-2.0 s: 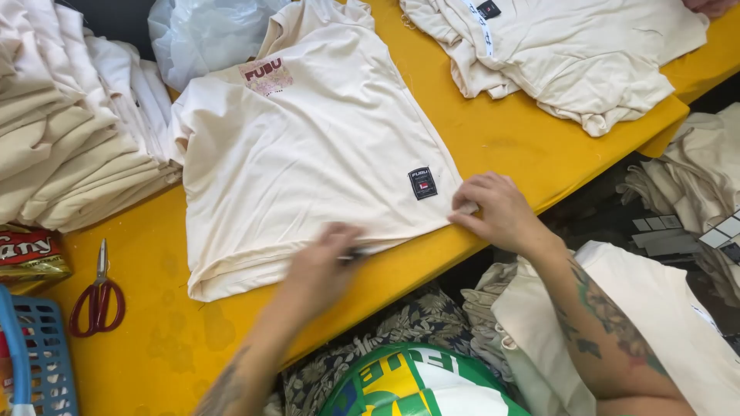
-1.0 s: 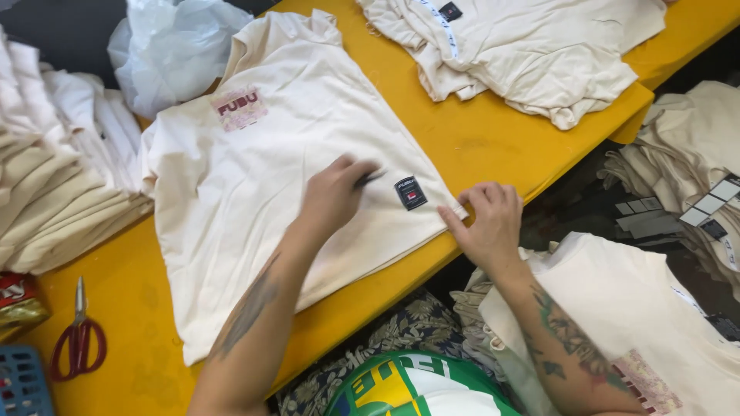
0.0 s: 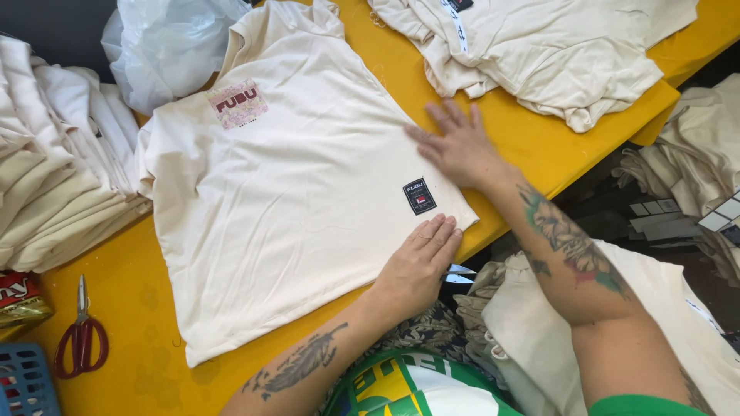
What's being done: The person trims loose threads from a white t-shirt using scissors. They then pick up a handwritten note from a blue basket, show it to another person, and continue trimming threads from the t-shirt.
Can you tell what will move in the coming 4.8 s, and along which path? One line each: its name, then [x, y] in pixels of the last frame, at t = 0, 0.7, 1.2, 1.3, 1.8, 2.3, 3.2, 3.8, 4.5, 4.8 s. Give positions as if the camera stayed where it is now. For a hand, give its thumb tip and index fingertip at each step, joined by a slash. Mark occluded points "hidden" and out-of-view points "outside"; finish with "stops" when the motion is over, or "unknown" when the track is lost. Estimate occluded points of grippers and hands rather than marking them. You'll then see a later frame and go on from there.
white FUBU t-shirt: [295, 188] [295, 188] [294, 193] [293, 193] [283, 189] [282, 187] [292, 192] [292, 192] [292, 192] [280, 194]
black thread snips: [456, 274] [389, 300] [378, 232] [377, 207] [400, 132] [426, 111] [346, 227] [349, 231] [180, 382] [179, 368]
left hand: [445, 259]/[460, 235] [383, 299]/[400, 266] [382, 239]/[380, 213] [389, 212]/[385, 187] [407, 158]/[410, 139] [421, 123]/[427, 117] [347, 227]/[355, 209] [349, 231]/[355, 212] [191, 372]/[191, 359] [206, 364]/[176, 346]
right hand: [417, 146]/[406, 131] [487, 174]/[471, 152] [426, 182]/[433, 171] [425, 180]/[433, 161] [433, 191]/[442, 141] [469, 192]/[473, 157] [419, 258]/[436, 186] [418, 256]/[434, 183] [305, 319]/[277, 274] [212, 325]/[216, 321]

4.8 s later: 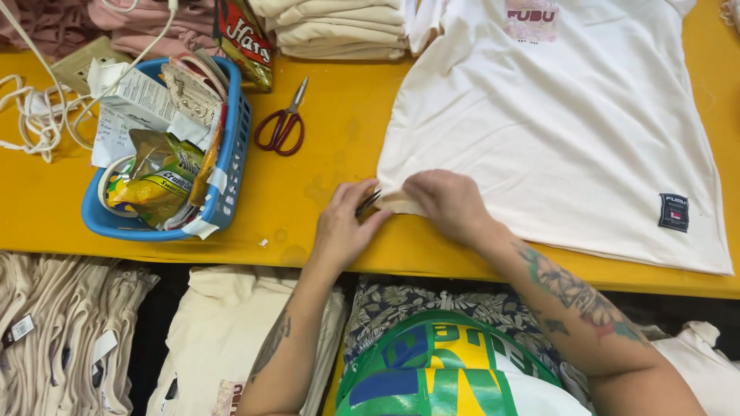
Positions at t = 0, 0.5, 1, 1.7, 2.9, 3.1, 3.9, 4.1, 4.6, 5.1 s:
white FUBU t-shirt: [549, 118] [561, 108] [571, 112] [533, 130] [531, 125] [528, 131] stops
black thread snips: [368, 202] [391, 172] [403, 185] [276, 186] [407, 172] [381, 174] [598, 198] [634, 195] [636, 198] [293, 183]
left hand: [389, 215]/[377, 183] [419, 173]/[422, 169] [434, 182]/[430, 179] [292, 182]/[294, 170] [399, 167]/[423, 145] [380, 165]/[385, 142] [591, 208]/[597, 186] [627, 199]/[613, 188] [633, 197]/[618, 191] [299, 175]/[294, 176]
right hand: [407, 188]/[406, 188] [503, 110]/[497, 124] [505, 146]/[508, 139] outside/[697, 235] [551, 209]/[566, 168] [698, 205]/[733, 185] [647, 217]/[698, 180] [646, 219]/[703, 178] [643, 218]/[701, 176] [689, 275]/[698, 241]

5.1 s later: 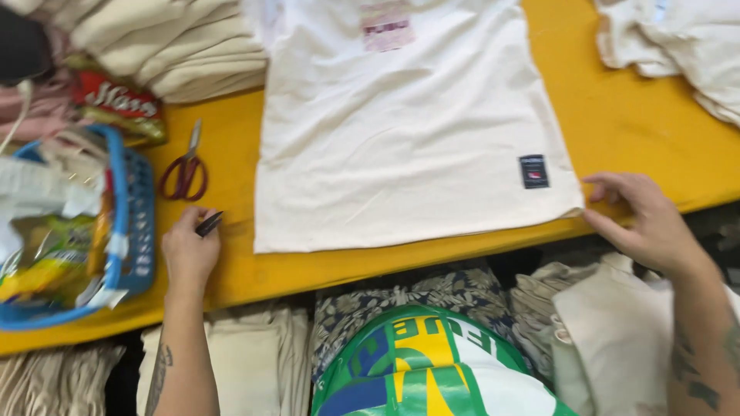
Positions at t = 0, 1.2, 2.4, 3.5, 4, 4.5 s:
white FUBU t-shirt: [405, 116] [406, 113] [401, 116] [399, 103] [384, 104] [387, 103]
black thread snips: [208, 224] [249, 235] [242, 242] hidden [242, 188] [242, 188]
red-handled scissors: [187, 165] [187, 165] [187, 165] [187, 165] [201, 157] [382, 168]
left hand: [212, 215]/[209, 217] [272, 227]/[256, 221] [256, 231]/[253, 226] [250, 170]/[238, 167] [215, 179]/[202, 176] [372, 181]/[367, 151]
right hand: [588, 216]/[588, 182] [397, 226]/[393, 223] [576, 197]/[584, 196] [552, 139]/[564, 123] [431, 155]/[447, 127] [429, 151]/[448, 123]

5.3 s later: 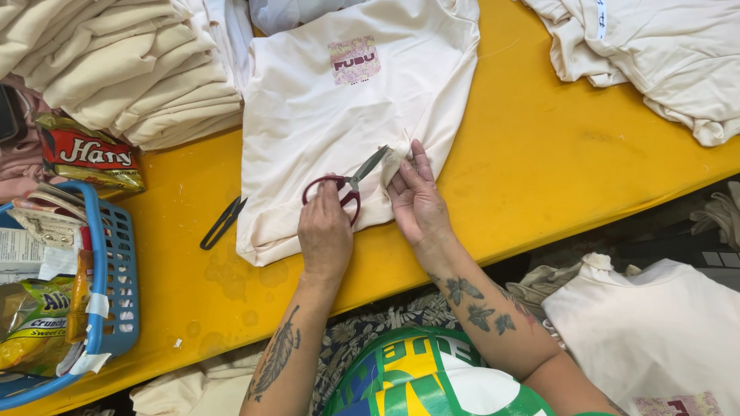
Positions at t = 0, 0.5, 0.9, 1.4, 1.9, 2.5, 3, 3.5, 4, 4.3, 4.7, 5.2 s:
white FUBU t-shirt: [353, 127] [350, 126] [353, 125] [352, 127] [353, 128] [355, 125] [361, 138] [374, 199] [358, 200] [359, 201] [358, 194] [360, 201]
red-handled scissors: [349, 185] [361, 187] [364, 189] [351, 192] [357, 184] [312, 168] [168, 205] stops
green and yellow snack bag: [35, 326] [35, 326] [35, 326] [35, 326] [35, 326] [35, 326] [35, 326] [35, 326] [35, 326] [70, 317] [74, 304] [71, 303]
left hand: [338, 207]/[332, 180] [351, 210]/[347, 178] [354, 218]/[351, 185] [337, 210]/[334, 178] [343, 201]/[339, 173] [319, 195]/[307, 170] [275, 249]/[277, 244] [250, 281]/[244, 253] [156, 281]/[156, 267] [16, 341]/[43, 322] [46, 327]/[61, 330] [49, 329]/[68, 333]
right hand: [403, 164]/[415, 141] [407, 163]/[414, 142] [407, 164]/[416, 141] [401, 163]/[418, 138] [398, 162]/[414, 138] [415, 168]/[420, 140] [532, 203]/[529, 190] [503, 115]/[539, 125] [384, 238]/[395, 213] [394, 226]/[408, 196] [402, 225]/[410, 208] [399, 225]/[403, 211]

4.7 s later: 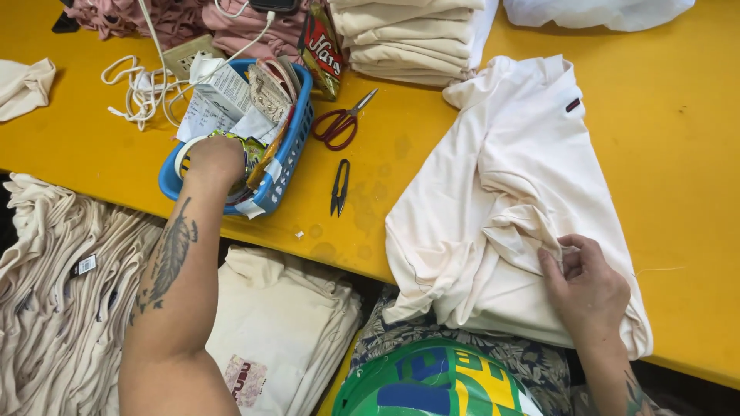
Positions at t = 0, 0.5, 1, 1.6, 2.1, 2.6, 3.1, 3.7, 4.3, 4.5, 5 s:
green and yellow snack bag: [245, 156] [245, 154] [247, 153] [248, 153] [242, 151] [229, 153] stops
left hand: [223, 161]/[228, 169] [225, 164]/[231, 175] [232, 154]/[238, 165] [231, 159]/[239, 166] [218, 165]/[222, 168] [271, 171]/[286, 159] [440, 409]/[470, 415] [402, 306]/[389, 297] [396, 327]/[382, 325] [274, 197]/[278, 183] [165, 123]/[167, 124]
right hand: [544, 254]/[562, 244] [545, 252]/[557, 243] [546, 250]/[558, 242] [547, 251]/[557, 243] [546, 251]/[557, 242] [551, 252]/[563, 242] [554, 256]/[567, 246] [552, 246]/[562, 234] [554, 252]/[562, 245] [554, 249]/[564, 245] [559, 243]/[570, 242]

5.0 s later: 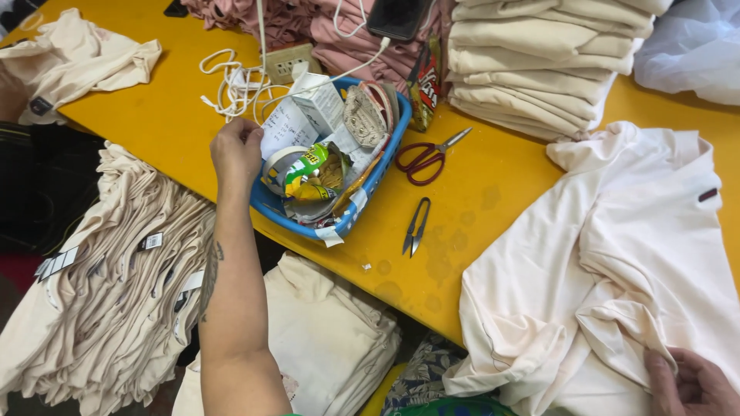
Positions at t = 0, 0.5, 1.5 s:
handwritten paper note: [284, 129] [276, 129] [267, 125]
left hand: [257, 131]/[258, 132] [240, 131]/[242, 131] [226, 132]/[227, 133]

